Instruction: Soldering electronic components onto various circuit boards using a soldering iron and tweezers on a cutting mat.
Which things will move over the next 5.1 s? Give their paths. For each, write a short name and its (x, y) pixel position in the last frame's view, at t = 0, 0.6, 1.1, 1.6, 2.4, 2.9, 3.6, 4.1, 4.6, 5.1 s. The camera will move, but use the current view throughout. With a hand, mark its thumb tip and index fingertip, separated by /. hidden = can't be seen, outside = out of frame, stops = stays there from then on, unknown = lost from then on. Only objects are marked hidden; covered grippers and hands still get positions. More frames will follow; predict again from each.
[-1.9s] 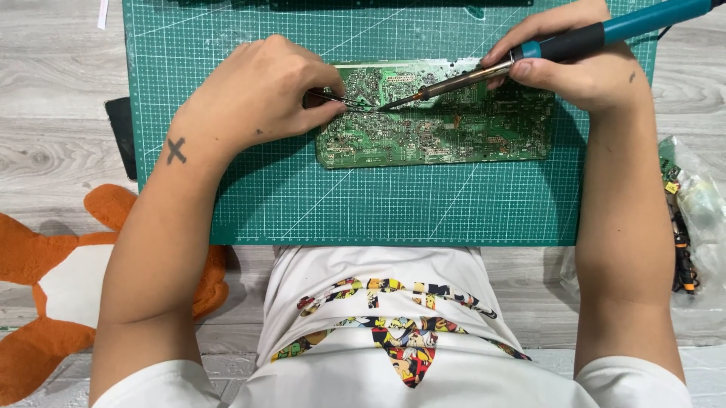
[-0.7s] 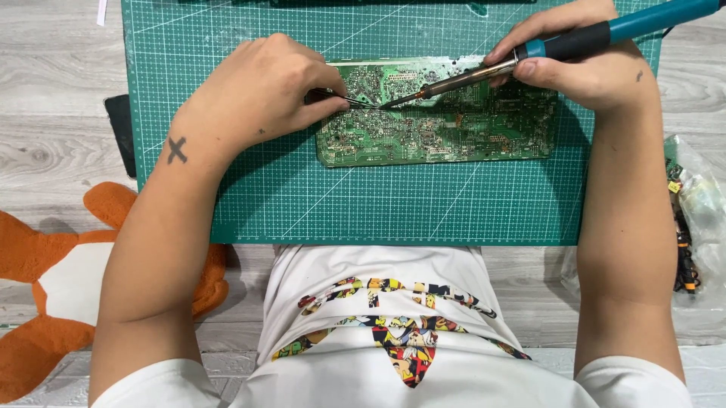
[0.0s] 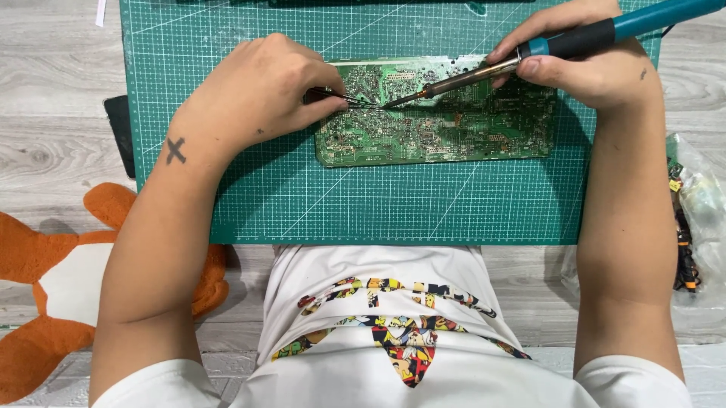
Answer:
teal and black soldering iron: (551, 46) (551, 44) (554, 49) (553, 48) (559, 37) (556, 38) (564, 35) (557, 36) (554, 39) (559, 37)

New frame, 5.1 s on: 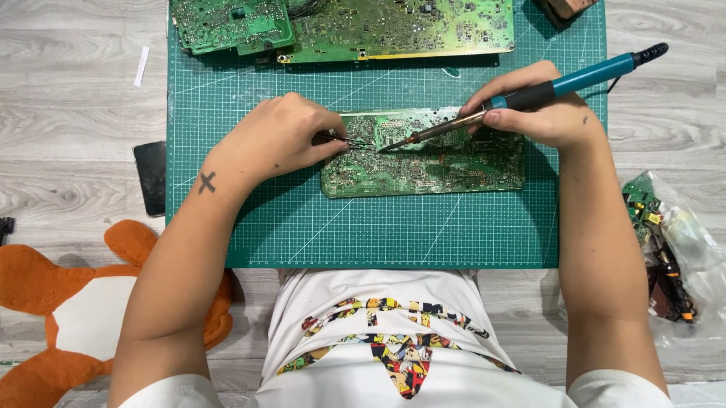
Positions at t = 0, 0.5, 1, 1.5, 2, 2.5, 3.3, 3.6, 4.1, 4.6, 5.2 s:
teal and black soldering iron: (518, 99) (516, 100) (515, 102) (516, 107) (517, 106) (517, 106) (518, 114) (520, 112) (518, 113) (508, 113) (515, 111)
right hand: (485, 124)/(469, 110) (482, 125)/(465, 111) (483, 128)/(466, 112) (482, 133)/(465, 115) (483, 132)/(466, 117) (483, 131)/(466, 116) (484, 142)/(464, 121) (486, 140)/(466, 121) (483, 139)/(466, 121) (477, 141)/(458, 120) (485, 138)/(466, 121)

